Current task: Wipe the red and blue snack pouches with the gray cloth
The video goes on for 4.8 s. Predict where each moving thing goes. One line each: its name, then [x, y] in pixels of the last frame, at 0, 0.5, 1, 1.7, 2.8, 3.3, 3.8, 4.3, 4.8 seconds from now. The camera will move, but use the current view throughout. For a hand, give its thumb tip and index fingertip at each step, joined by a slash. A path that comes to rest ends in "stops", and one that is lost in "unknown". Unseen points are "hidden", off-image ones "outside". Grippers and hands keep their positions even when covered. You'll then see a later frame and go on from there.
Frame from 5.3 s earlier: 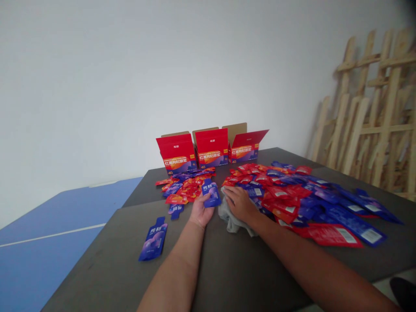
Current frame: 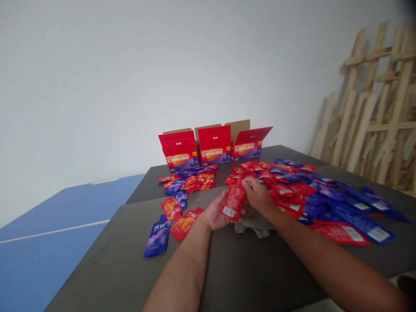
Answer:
gray cloth: [255, 224] [244, 221] [251, 228] [255, 208] [251, 213] [245, 231] [249, 219] stops
red snack pouch: [234, 201] [213, 189] [218, 196] [227, 203] [227, 205] [222, 197] [226, 207] [218, 198] [224, 207]
left hand: [225, 191]/[242, 197] [205, 185]/[217, 182] [218, 189]/[227, 185] [228, 198]/[234, 194] [226, 193]/[235, 196] [219, 189]/[229, 196] [228, 194]/[234, 199] [217, 188]/[225, 190] [229, 193]/[231, 200]
right hand: [245, 182]/[242, 182] [231, 206]/[233, 201] [232, 214]/[222, 212] [244, 189]/[238, 183] [241, 192]/[234, 185] [225, 220]/[217, 219] [237, 194]/[231, 187] [233, 202]/[226, 196] [233, 197]/[227, 190]

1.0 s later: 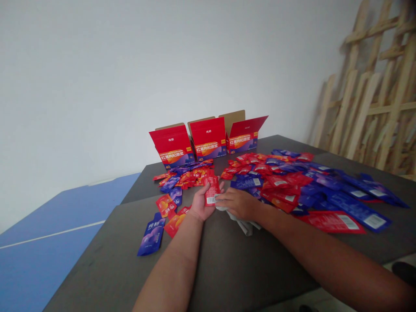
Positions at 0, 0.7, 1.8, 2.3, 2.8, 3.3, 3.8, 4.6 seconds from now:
gray cloth: [243, 222] [247, 202] [244, 207] [236, 226] [240, 213] [238, 214] [238, 215] [242, 216]
red snack pouch: [212, 192] [221, 198] [220, 200] [215, 192] [220, 202] [212, 193] [218, 202] [210, 191]
left hand: [211, 184]/[220, 179] [221, 193]/[228, 188] [219, 188]/[229, 190] [213, 184]/[223, 190] [222, 189]/[228, 194] [210, 183]/[219, 185] [223, 188]/[225, 194] [208, 183]/[213, 179]
right hand: [227, 208]/[216, 207] [238, 182]/[232, 177] [235, 186]/[228, 179] [219, 215]/[211, 214] [231, 188]/[225, 182] [226, 196]/[219, 191] [227, 191]/[221, 185] [228, 201]/[219, 198]

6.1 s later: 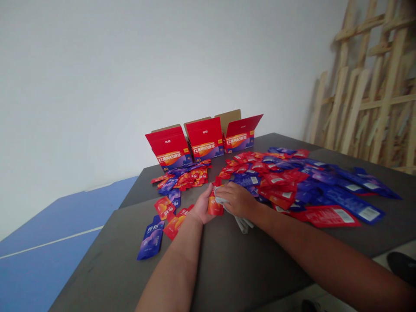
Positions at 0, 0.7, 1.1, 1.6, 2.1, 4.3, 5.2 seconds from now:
gray cloth: [240, 220] [238, 226] [236, 222] [239, 208] [231, 228] [208, 216] [208, 216]
red snack pouch: [215, 201] [210, 195] [214, 200] [216, 203] [214, 189] hidden hidden
left hand: [213, 185]/[223, 190] [208, 184]/[221, 185] [211, 183]/[220, 193] [218, 190]/[224, 191] [209, 181]/[223, 189] [223, 188]/[225, 183] [221, 185]/[228, 178]
right hand: [224, 202]/[214, 197] [221, 211]/[212, 208] [220, 203]/[211, 198] [233, 186]/[227, 179] [218, 208]/[208, 205] [244, 167]/[239, 168] [193, 184]/[188, 184]

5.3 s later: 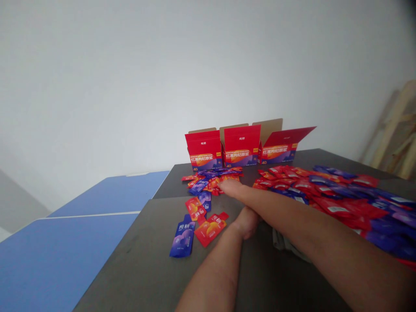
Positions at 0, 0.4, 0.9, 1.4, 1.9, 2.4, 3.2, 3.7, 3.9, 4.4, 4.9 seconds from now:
gray cloth: [286, 243] [286, 243] [286, 243] [310, 249] [309, 258] [310, 241] [304, 255] [309, 245] [306, 263] [307, 250] [311, 258]
red snack pouch: hidden [226, 181] [242, 202] [241, 202] [247, 209] [251, 214] [248, 217] [249, 210] [251, 202] [251, 222] [244, 206]
left hand: [266, 200]/[272, 193] [253, 196]/[262, 195] [236, 191]/[242, 191] [233, 187]/[252, 192] [246, 192]/[258, 192] [250, 196]/[259, 195] [250, 195]/[263, 202] [249, 193]/[260, 195] [247, 192]/[260, 199] [262, 204]/[269, 203] [244, 193]/[254, 189]
right hand: [223, 188]/[220, 188] [233, 178]/[227, 174] [257, 212]/[247, 204] [266, 208]/[260, 200] [256, 217]/[249, 211] [269, 197]/[267, 192] [255, 211]/[247, 205] [269, 200]/[263, 193] [251, 225]/[242, 222] [266, 198]/[261, 193] [262, 217]/[251, 212]

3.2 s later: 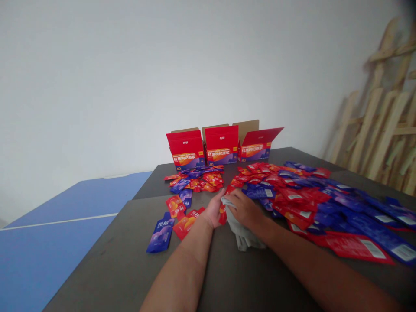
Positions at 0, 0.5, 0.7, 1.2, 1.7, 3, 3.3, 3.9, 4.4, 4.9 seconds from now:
gray cloth: [242, 229] [249, 221] [242, 233] [245, 224] [246, 229] [248, 225] [251, 232] [247, 221] [250, 223] [251, 219]
red snack pouch: [224, 211] [225, 204] [226, 197] [226, 215] [221, 201] [228, 194] [232, 192] [222, 194] [230, 202] [226, 197]
left hand: [226, 191]/[237, 196] [225, 189]/[235, 190] [224, 188]/[235, 193] [235, 198]/[242, 197] [221, 189]/[230, 185] [223, 189]/[230, 189] [237, 197]/[239, 193] [219, 187]/[230, 188] [227, 191]/[235, 193] [223, 189]/[233, 189]
right hand: [230, 205]/[223, 200] [242, 193]/[237, 188] [225, 218]/[218, 216] [240, 192]/[235, 188] [236, 209]/[226, 205] [237, 192]/[235, 190] [239, 187]/[239, 192] [231, 215]/[226, 210] [237, 197]/[232, 193] [241, 194]/[235, 189]

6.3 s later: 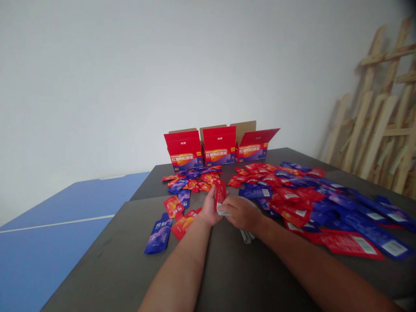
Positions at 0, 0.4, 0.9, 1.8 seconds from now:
left hand: [216, 186]/[227, 192] [227, 190]/[233, 198] [214, 185]/[225, 188] [215, 185]/[218, 188]
right hand: [225, 213]/[219, 211] [227, 206]/[221, 203] [235, 193]/[233, 191] [226, 206]/[224, 195]

